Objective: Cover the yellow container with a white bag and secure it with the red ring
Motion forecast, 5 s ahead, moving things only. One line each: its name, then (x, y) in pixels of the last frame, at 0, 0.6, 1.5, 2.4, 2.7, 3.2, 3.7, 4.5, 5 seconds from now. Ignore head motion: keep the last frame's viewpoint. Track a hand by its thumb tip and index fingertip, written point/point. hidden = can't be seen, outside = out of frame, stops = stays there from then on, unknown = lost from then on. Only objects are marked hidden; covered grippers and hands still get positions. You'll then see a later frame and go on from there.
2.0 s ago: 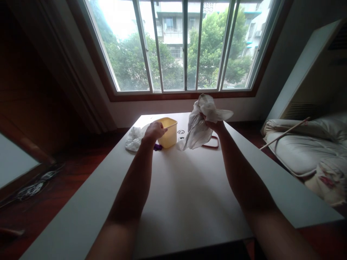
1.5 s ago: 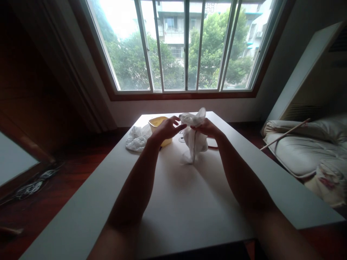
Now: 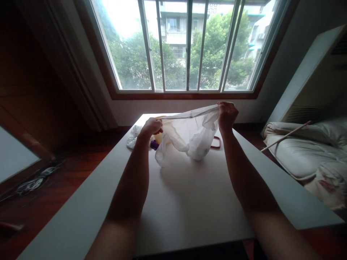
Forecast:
white plastic bag: (190, 135) (196, 143) (196, 143) (194, 146) (195, 147) (195, 148) (194, 146) (192, 149) (192, 150)
left hand: (162, 122)/(162, 128) (184, 117)/(184, 116) (185, 127)/(190, 112) (189, 124)/(181, 135) (193, 144)/(186, 147) (189, 121)/(191, 122) (187, 120)/(181, 129) (186, 122)/(185, 128) (186, 120)/(185, 123)
right hand: (222, 103)/(218, 104) (193, 119)/(193, 113) (193, 118)/(193, 119) (195, 122)/(196, 123) (196, 122)/(195, 121) (189, 125)/(196, 128) (188, 124)/(193, 124) (191, 130)/(187, 131) (192, 129)/(187, 131)

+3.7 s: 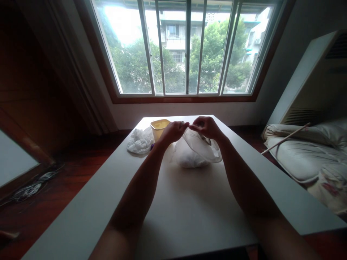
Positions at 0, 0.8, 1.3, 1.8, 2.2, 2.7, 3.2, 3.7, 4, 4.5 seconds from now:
white plastic bag: (195, 149) (193, 153) (193, 153) (193, 152) (193, 154) (192, 150) (193, 156) (191, 158) (190, 159) (186, 162)
left hand: (189, 124)/(183, 133) (187, 126)/(187, 131) (188, 123)/(187, 127) (188, 127)/(187, 130) (188, 129)/(188, 132) (184, 117)/(185, 112) (194, 123)/(193, 131) (193, 119)/(191, 129) (191, 119)/(191, 126) (191, 126)/(187, 133)
right hand: (190, 128)/(194, 127) (192, 133)/(189, 134) (193, 133)/(189, 134) (193, 133)/(189, 135) (193, 134)/(189, 135) (192, 128)/(192, 128) (194, 126)/(196, 126) (192, 127)/(194, 127) stops

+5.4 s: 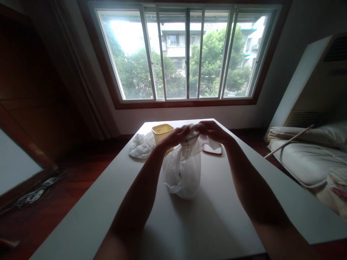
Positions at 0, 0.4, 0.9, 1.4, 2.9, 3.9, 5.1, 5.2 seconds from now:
white plastic bag: (184, 165) (185, 167) (185, 164) (188, 165) (191, 155) (198, 160) (194, 154) (194, 153)
left hand: (191, 127)/(190, 135) (204, 141)/(192, 143) (200, 137)/(190, 141) (203, 140)/(192, 143) (196, 133)/(195, 135) (200, 136)/(196, 141) (191, 124)/(193, 130) (191, 123)/(192, 130)
right hand: (197, 128)/(198, 132) (193, 128)/(193, 130) (193, 124)/(197, 129) (193, 126)/(196, 130) (194, 123)/(199, 128) (200, 132)/(196, 130) (188, 134)/(190, 130) (189, 135)/(190, 131)

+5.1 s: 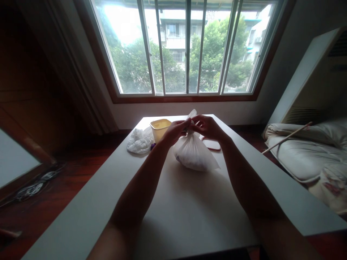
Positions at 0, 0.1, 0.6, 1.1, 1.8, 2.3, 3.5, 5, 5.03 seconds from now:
white plastic bag: (194, 150) (194, 149) (190, 148) (191, 145) (188, 147) (195, 144) (194, 135) (193, 155) (193, 155)
left hand: (192, 119)/(193, 126) (191, 118)/(192, 125) (192, 119)/(190, 128) (195, 125)/(193, 131) (195, 125)/(196, 128) (192, 129)/(188, 123) (162, 109)/(164, 111) (177, 167)/(176, 147) (176, 167)/(175, 149)
right hand: (189, 129)/(190, 125) (189, 131)/(190, 127) (192, 128)/(196, 128) (201, 121)/(199, 119) (201, 124)/(199, 124) (195, 126)/(194, 111) (214, 109)/(216, 111) (220, 136)/(221, 141) (220, 136)/(221, 142)

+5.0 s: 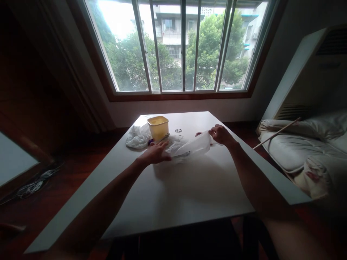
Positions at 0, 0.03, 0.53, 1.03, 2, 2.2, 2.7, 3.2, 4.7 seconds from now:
white plastic bag: (185, 148) (185, 148) (181, 149) (169, 152) (184, 148) (177, 146) (176, 149) (178, 150) (181, 152)
left hand: (170, 159)/(170, 142) (170, 159)/(170, 144) (145, 147)/(148, 144) (148, 148)/(152, 145) (156, 139)/(168, 138) (165, 142)/(175, 139) (179, 157)/(184, 148) (186, 164)/(183, 162) (179, 150)/(180, 152)
right hand: (210, 131)/(211, 136) (209, 131)/(210, 137) (218, 137)/(217, 138) (181, 162)/(177, 151) (200, 160)/(207, 156) (183, 165)/(186, 164) (178, 167)/(173, 163) (187, 157)/(185, 155) (186, 150)/(183, 142)

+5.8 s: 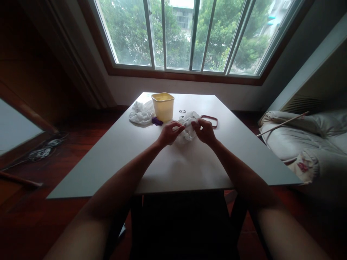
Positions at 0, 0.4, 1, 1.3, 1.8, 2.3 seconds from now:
white plastic bag: (188, 127) (188, 124) (189, 125) (190, 122) (187, 127) (178, 127)
left hand: (185, 126)/(183, 129) (173, 125)/(169, 129) (165, 121)/(162, 124) (183, 134)/(181, 118) (184, 139)/(186, 139) unknown
right hand: (192, 122)/(199, 129) (214, 115)/(217, 122) (224, 113)/(224, 119) (189, 128)/(189, 130) (187, 134)/(182, 127) (192, 130)/(190, 126)

